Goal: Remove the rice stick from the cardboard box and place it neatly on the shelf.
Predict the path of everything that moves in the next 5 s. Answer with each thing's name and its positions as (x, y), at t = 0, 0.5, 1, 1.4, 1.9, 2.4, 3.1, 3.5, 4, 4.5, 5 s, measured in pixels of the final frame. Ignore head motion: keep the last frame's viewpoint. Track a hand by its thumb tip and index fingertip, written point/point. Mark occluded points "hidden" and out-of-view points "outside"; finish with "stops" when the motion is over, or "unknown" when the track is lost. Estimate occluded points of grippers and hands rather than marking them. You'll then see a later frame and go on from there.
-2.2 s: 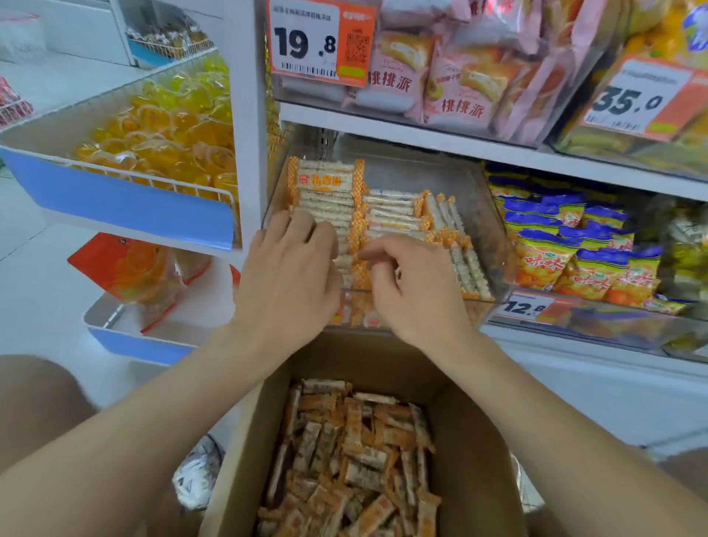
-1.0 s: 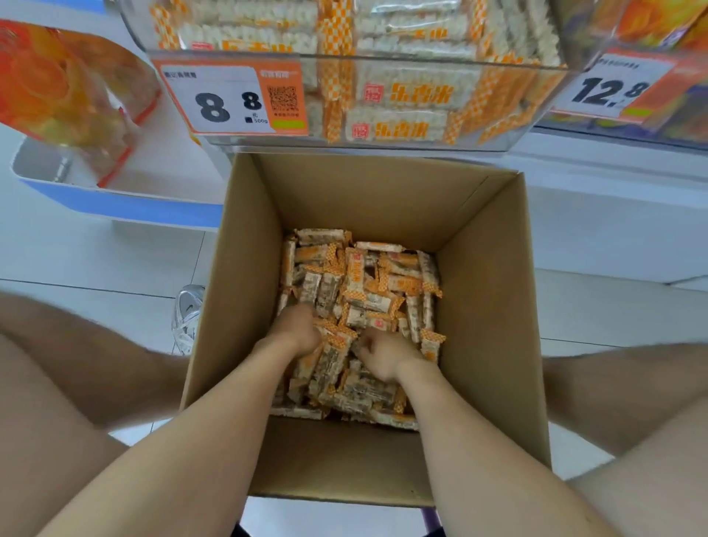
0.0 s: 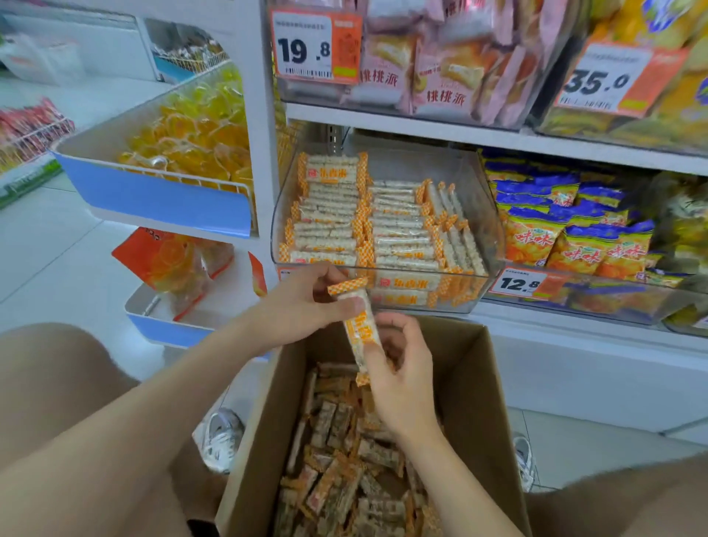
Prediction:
orange-and-white rice stick pack: (358, 330) (338, 177) (327, 184) stops
orange-and-white rice stick pack: hidden hidden hidden hidden hidden hidden (337, 450) (340, 412) (341, 370) (358, 314) (355, 192)
orange-and-white rice stick pack: hidden hidden hidden hidden hidden hidden (376, 406) (385, 364) (357, 384) (367, 326) (355, 209)
left hand: (364, 302)/(346, 296) (296, 232)/(293, 203) (300, 236)/(297, 209) (291, 229)/(287, 215) (353, 408)/(352, 409) (334, 451)/(341, 440) (341, 412)/(343, 414) (358, 385)/(365, 386) (368, 344)/(379, 348) (355, 346)/(371, 287) (288, 225)/(281, 190)
right hand: (367, 343)/(376, 321) (368, 209)/(362, 163) (365, 197)/(335, 172) (356, 209)/(347, 184) (405, 431)/(404, 438) (376, 449)/(360, 405) (387, 420)/(382, 393) (409, 354)/(402, 353) (369, 390)/(373, 318) (362, 333)/(363, 294) (363, 208)/(367, 187)

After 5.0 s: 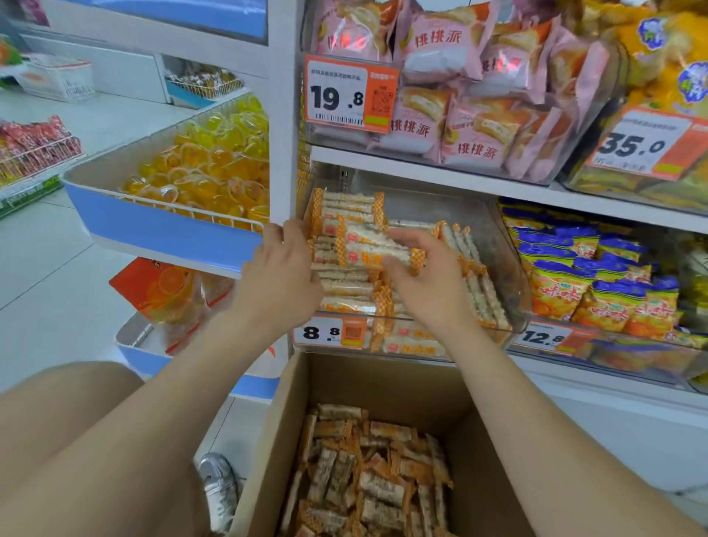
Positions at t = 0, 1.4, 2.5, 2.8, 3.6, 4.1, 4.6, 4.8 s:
orange-and-white rice stick pack: (376, 238) (344, 229) (344, 229) (344, 229) (344, 229) (344, 229) hidden hidden
orange-and-white rice stick pack: (376, 256) (343, 240) (343, 240) (343, 240) (343, 240) (343, 240) (343, 240) hidden
orange-and-white rice stick pack: hidden hidden hidden hidden (369, 449) (384, 367) (368, 244) (346, 249)
orange-and-white rice stick pack: hidden hidden hidden (366, 522) (405, 443) (385, 385) (369, 261) (346, 261)
left hand: (306, 271)/(301, 233) (295, 267)/(301, 241) outside/(345, 510) (347, 536)/(331, 496) (365, 466)/(381, 436) (382, 375)/(384, 344) (310, 259)/(297, 233) (305, 288)/(298, 246)
right hand: (385, 257)/(389, 235) (371, 265)/(358, 256) outside/(369, 535) (367, 535)/(372, 512) (403, 435)/(400, 413) (379, 373)/(374, 346) (385, 271)/(372, 234) (359, 269)/(345, 240)

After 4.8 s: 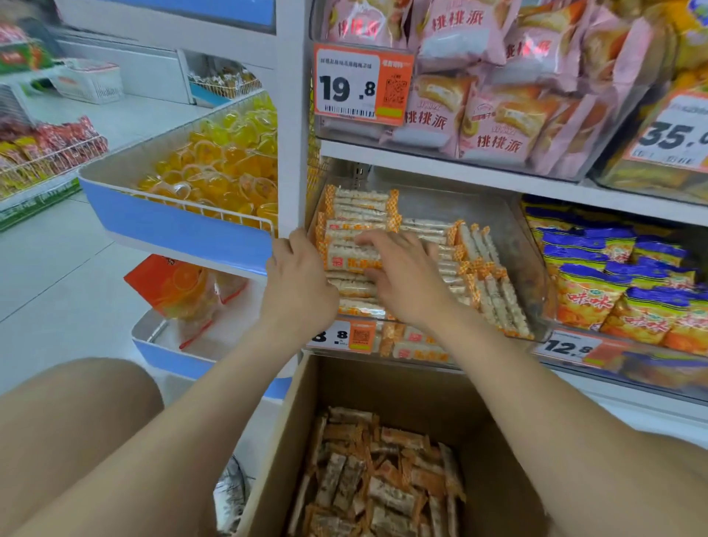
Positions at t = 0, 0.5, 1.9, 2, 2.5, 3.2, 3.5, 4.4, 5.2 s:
orange-and-white rice stick pack: (356, 261) (342, 260) (351, 262) stops
left hand: (312, 288)/(307, 245) (311, 296)/(307, 234) (348, 322)/(338, 314) (345, 324)/(334, 317) (324, 328)/(334, 310) (364, 399)/(361, 395) (367, 526)/(366, 512) outside/(367, 525) (373, 503)/(372, 469)
right hand: (370, 270)/(356, 239) (365, 262)/(348, 222) (389, 316)/(366, 307) (385, 301)/(362, 297) (362, 306)/(350, 304) (412, 399)/(394, 409) (418, 517)/(418, 529) outside/(400, 498) (412, 483)/(415, 470)

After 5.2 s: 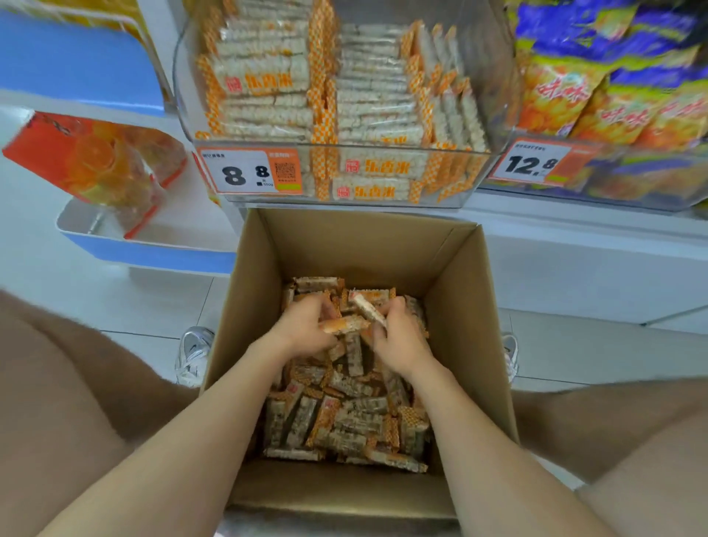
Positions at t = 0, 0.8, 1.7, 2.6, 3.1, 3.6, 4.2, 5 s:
orange-and-white rice stick pack: (344, 326) (315, 241) (252, 90) (254, 99) stops
orange-and-white rice stick pack: (370, 309) (324, 228) (253, 70) (259, 68) stops
orange-and-white rice stick pack: hidden hidden hidden hidden hidden hidden (322, 296) (318, 269)
orange-and-white rice stick pack: hidden hidden hidden hidden hidden (384, 313) (385, 275) (378, 264)
left hand: (338, 343)/(335, 317) (319, 230)/(319, 201) (201, 119)/(192, 26) (345, 276)/(344, 277) (320, 335)/(326, 325) (311, 335)/(324, 316) (343, 282)/(332, 257) (340, 223)/(340, 210)
right hand: (375, 324)/(377, 313) (305, 288)/(307, 211) (294, 92)/(265, 51) (384, 281)/(363, 282) (398, 328)/(397, 330) (390, 340)/(374, 317) (396, 275)/(407, 255) (369, 238)/(362, 200)

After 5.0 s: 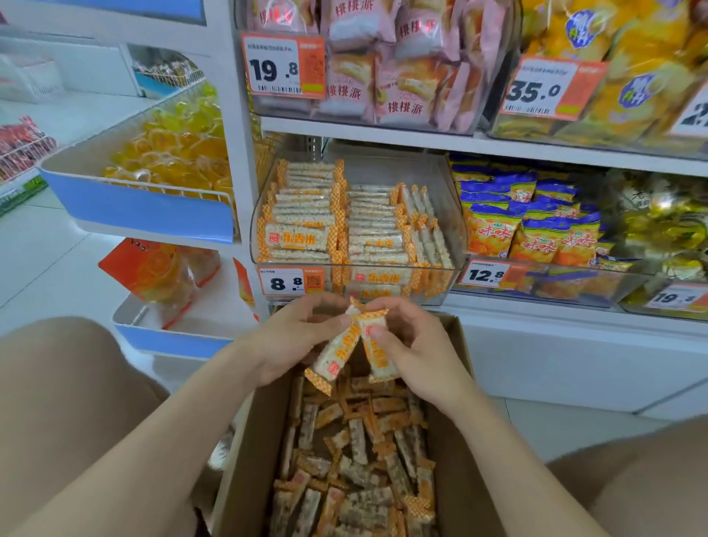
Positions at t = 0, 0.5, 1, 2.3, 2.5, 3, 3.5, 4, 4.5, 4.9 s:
orange-and-white rice stick pack: (336, 350) (341, 317) (325, 286) (290, 247) (291, 252) (301, 250) stops
orange-and-white rice stick pack: (378, 345) (367, 309) (335, 278) (291, 235) (290, 239) (301, 231) stops
orange-and-white rice stick pack: hidden hidden hidden hidden hidden hidden hidden hidden (349, 416) (363, 393)
orange-and-white rice stick pack: hidden hidden hidden hidden hidden hidden hidden hidden (389, 425) (385, 402)
left hand: (352, 317)/(352, 308) (339, 298)/(342, 277) (315, 261)/(321, 241) (257, 247)/(262, 216) (260, 243)/(258, 226) (267, 256)/(267, 234) (343, 427)/(350, 421) (346, 451)/(364, 415) (352, 419)/(358, 410) (369, 395)/(370, 379)
right hand: (372, 327)/(367, 302) (358, 293)/(357, 268) (326, 279)/(328, 256) (319, 248)/(305, 231) (320, 261)/(300, 235) (334, 297)/(320, 292) (400, 428)/(400, 436) (395, 490)/(387, 472) (387, 422)/(393, 400) (380, 390)/(381, 381)

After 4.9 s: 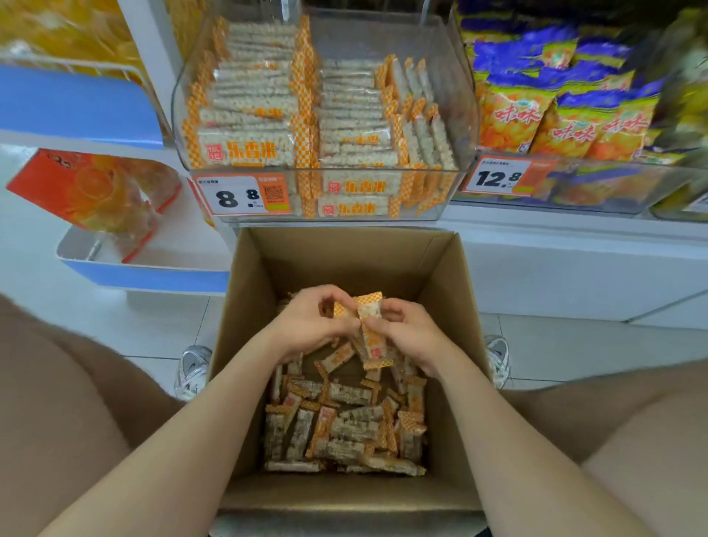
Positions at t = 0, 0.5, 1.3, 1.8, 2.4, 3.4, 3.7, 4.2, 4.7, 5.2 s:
orange-and-white rice stick pack: (348, 323) (330, 292) (342, 196) (378, 44) (346, 37) (342, 34) (342, 36) (346, 35) (346, 35) hidden
orange-and-white rice stick pack: (374, 330) (393, 289) (348, 216) (371, 62) (347, 52) (344, 50) (343, 51) (347, 52) (347, 52) hidden
left hand: (356, 324)/(357, 308) (321, 291)/(318, 260) (343, 237)/(340, 190) (322, 106)/(301, 41) (327, 84)/(298, 48) (326, 86)/(298, 50) (326, 84)/(299, 50) (311, 63)/(296, 46) (335, 330)/(336, 330) (350, 407)/(359, 399)
right hand: (368, 318)/(369, 308) (404, 282)/(402, 258) (370, 222)/(369, 162) (405, 85)/(400, 33) (384, 66)/(355, 23) (377, 50)/(358, 29) (390, 72)/(364, 27) (374, 70)/(374, 35) (393, 329)/(393, 340) (410, 384)/(397, 376)

